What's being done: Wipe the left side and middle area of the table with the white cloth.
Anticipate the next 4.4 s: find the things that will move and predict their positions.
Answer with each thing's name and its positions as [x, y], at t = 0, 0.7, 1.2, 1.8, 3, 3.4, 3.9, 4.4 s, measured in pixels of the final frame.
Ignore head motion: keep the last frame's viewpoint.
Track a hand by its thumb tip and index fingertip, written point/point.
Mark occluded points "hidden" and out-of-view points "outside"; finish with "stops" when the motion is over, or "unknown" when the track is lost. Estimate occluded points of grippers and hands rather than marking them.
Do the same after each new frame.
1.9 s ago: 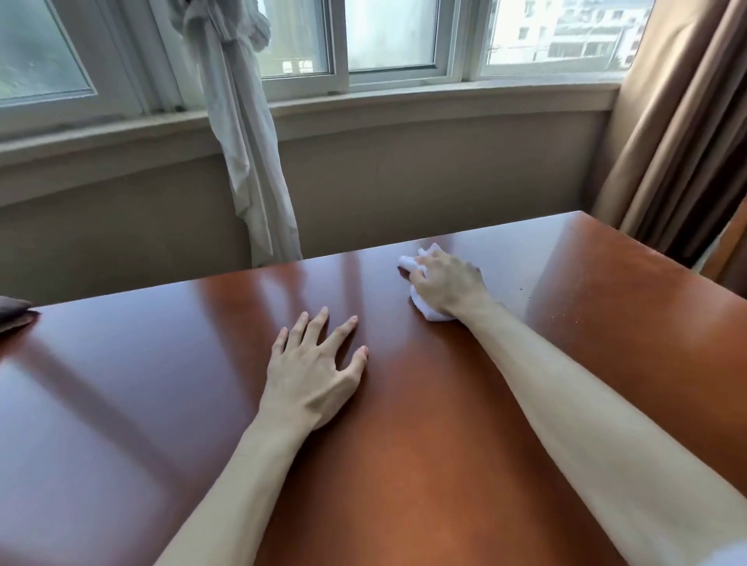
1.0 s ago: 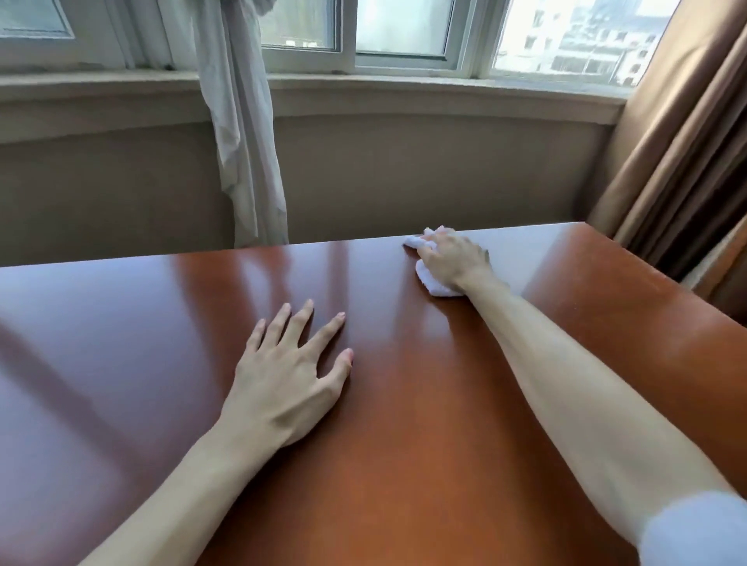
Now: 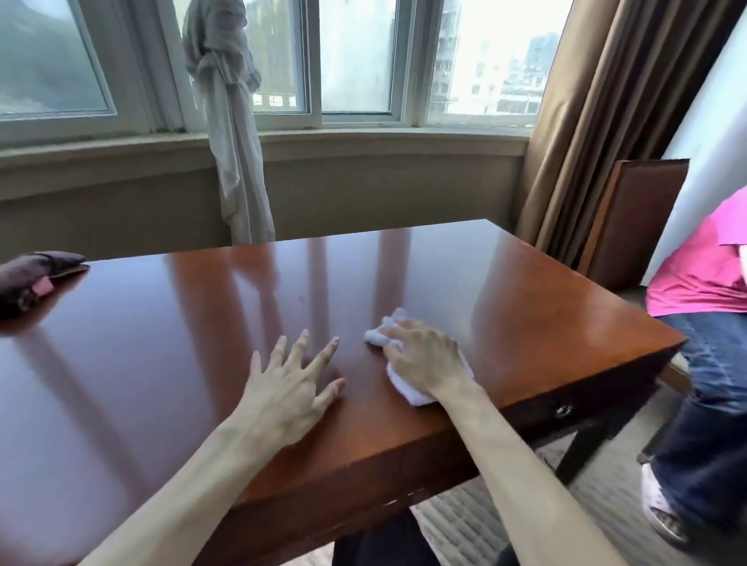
white cloth: [411, 364] [328, 354] [327, 300] [290, 346] [400, 373] [437, 354] [417, 256] [416, 270]
left hand: [342, 380]/[337, 335] [278, 394]/[271, 359] [255, 329]/[247, 305] [242, 325]/[236, 307] [306, 380]/[302, 347] [391, 342]/[388, 316] [369, 263]/[359, 251] [370, 266]/[360, 252]
right hand: [391, 346]/[377, 330] [302, 334]/[305, 332] [316, 279]/[307, 281] [267, 326]/[269, 312] [379, 353]/[376, 330] [423, 335]/[421, 315] [412, 239]/[409, 244] [409, 256]/[404, 250]

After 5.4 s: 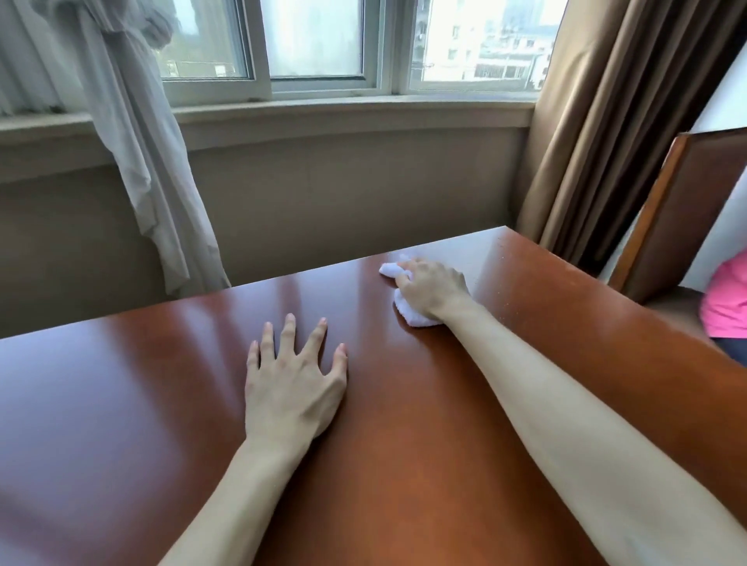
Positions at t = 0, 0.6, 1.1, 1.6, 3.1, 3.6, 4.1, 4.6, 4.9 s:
white cloth: [414, 296] [433, 361] [431, 295] [431, 429] [370, 272] [445, 291] [445, 266] [479, 450] [454, 321]
left hand: [340, 349]/[321, 316] [339, 353]/[322, 322] [340, 349]/[324, 315] [339, 353]/[323, 319] [370, 340]/[352, 304] [369, 342]/[351, 304] [369, 338]/[353, 304] [395, 343]/[378, 309] [409, 347]/[392, 315]
right hand: [407, 275]/[392, 274] [422, 335]/[412, 315] [418, 274]/[412, 281] [408, 398]/[387, 371] [358, 255]/[346, 258] [428, 269]/[403, 272] [441, 251]/[433, 255] [463, 421]/[440, 384] [445, 300]/[436, 285]

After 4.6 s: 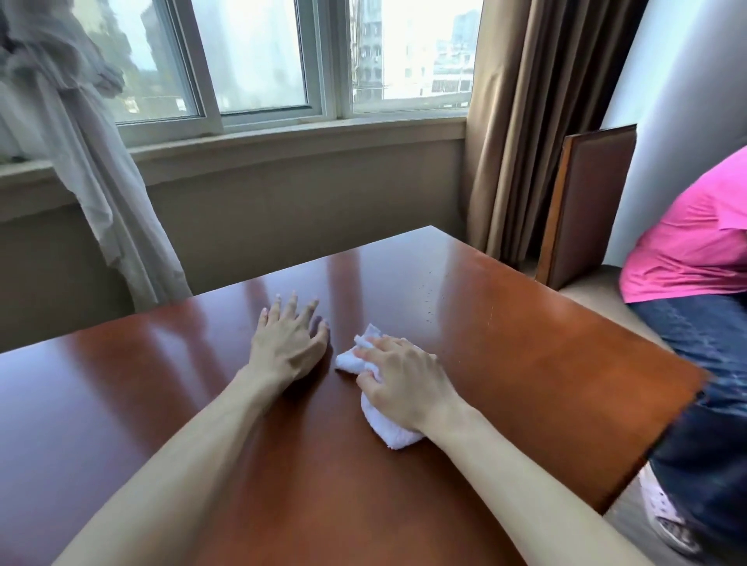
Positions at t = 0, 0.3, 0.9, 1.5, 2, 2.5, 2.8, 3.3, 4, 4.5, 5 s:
white cloth: [383, 392] [379, 305] [381, 326] [371, 316] [331, 273] [306, 271] [328, 282] [386, 393] [389, 258] [409, 398] [392, 263]
left hand: [323, 324]/[311, 300] [332, 325]/[322, 304] [330, 326]/[323, 305] [327, 327]/[322, 305] [330, 324]/[324, 298] [329, 322]/[324, 296] [330, 326]/[323, 301] [328, 328]/[322, 307] [331, 324]/[323, 301] [330, 332]/[323, 311] [333, 322]/[324, 299]
right hand: [367, 370]/[354, 348] [367, 288]/[363, 277] [366, 308]/[353, 297] [358, 295]/[351, 290] [321, 258]/[309, 261] [288, 256]/[279, 263] [307, 269]/[301, 272] [366, 374]/[352, 345] [378, 246]/[376, 256] [389, 377]/[370, 353] [376, 249]/[380, 256]

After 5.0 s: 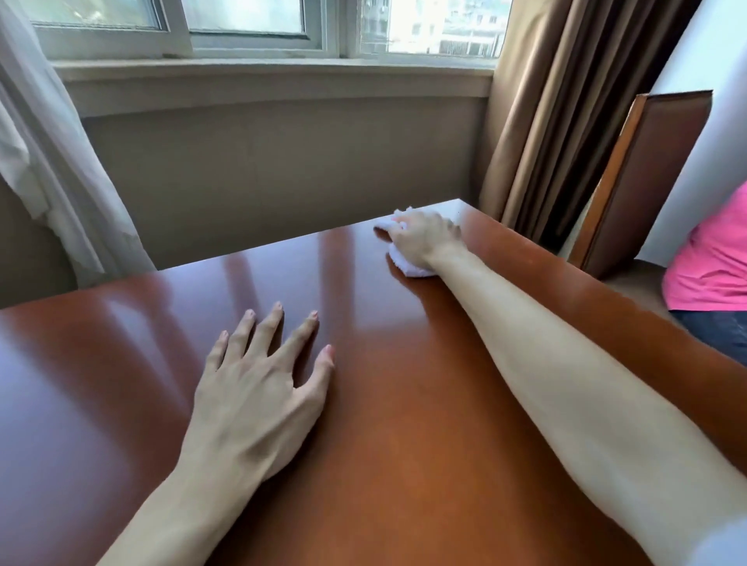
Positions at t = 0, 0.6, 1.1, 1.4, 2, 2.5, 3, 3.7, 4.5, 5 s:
white cloth: [410, 247] [373, 534] outside [280, 379] [198, 444] [147, 377] outside outside outside [535, 456]
left hand: [326, 350]/[313, 304] [297, 365]/[291, 322] [113, 509]/[124, 421] [95, 464]/[93, 386] [76, 463]/[89, 386] outside outside unknown
right hand: [390, 227]/[393, 236] [323, 534]/[283, 464] outside/[130, 507] [248, 355]/[248, 342] [135, 429]/[153, 383] [105, 348]/[104, 354] outside outside outside [520, 426]/[497, 385]

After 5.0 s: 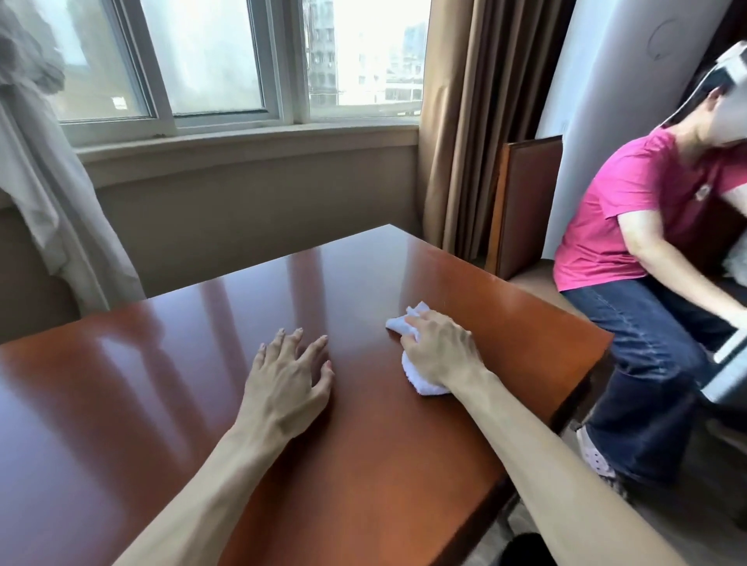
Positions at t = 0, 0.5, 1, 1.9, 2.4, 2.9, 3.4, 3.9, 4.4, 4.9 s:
white cloth: [423, 352] [397, 269] [390, 306] [383, 236] [388, 254] [369, 240] [364, 320] [320, 264] [380, 292] [399, 267]
left hand: [330, 361]/[326, 332] [349, 285]/[339, 267] [347, 286]/[338, 269] [345, 281]/[338, 263] [347, 281]/[338, 264] [346, 280]/[339, 261] [320, 277]/[317, 262] [267, 295]/[259, 280] [265, 297]/[256, 281] [338, 288]/[330, 269]
right hand: [410, 334]/[402, 321] [390, 253]/[388, 257] [378, 291]/[371, 278] [369, 226]/[373, 234] [375, 240]/[361, 243] [356, 230]/[344, 232] [345, 311]/[330, 302] [309, 251]/[314, 255] [369, 278]/[357, 270] [386, 255]/[382, 256]

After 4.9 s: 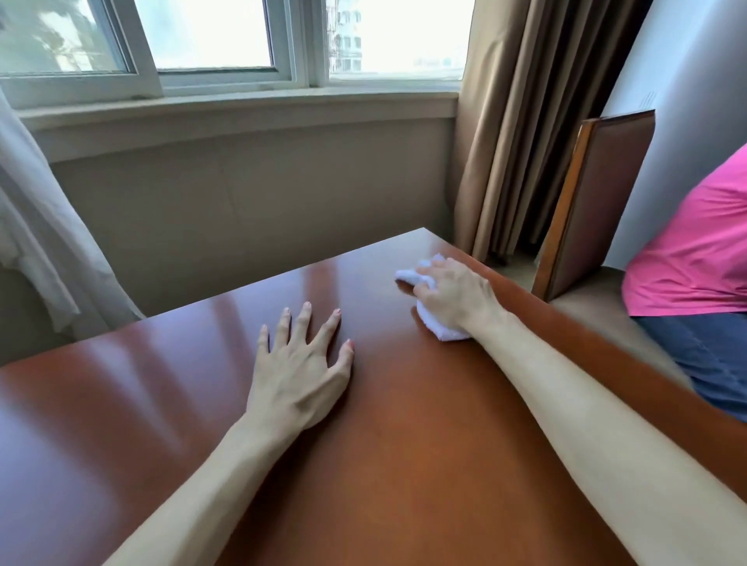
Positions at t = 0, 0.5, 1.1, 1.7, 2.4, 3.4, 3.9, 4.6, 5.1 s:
white cloth: [438, 301] [448, 291] [465, 372] [473, 333] [492, 298] [516, 335] [517, 414] [520, 314] [558, 512]
left hand: [348, 343]/[337, 306] [346, 342]/[334, 305] [345, 347]/[334, 312] [346, 344]/[341, 310] [415, 376]/[411, 332] [414, 377]/[407, 334] [415, 376]/[407, 337] [412, 377]/[409, 334] [416, 383]/[407, 339]
right hand: [421, 284]/[413, 280] [440, 273]/[419, 274] [453, 347]/[438, 329] [466, 314]/[442, 309] [483, 277]/[459, 273] [506, 313]/[476, 304] [505, 392]/[477, 363] [511, 294]/[488, 283] [540, 482]/[500, 434]

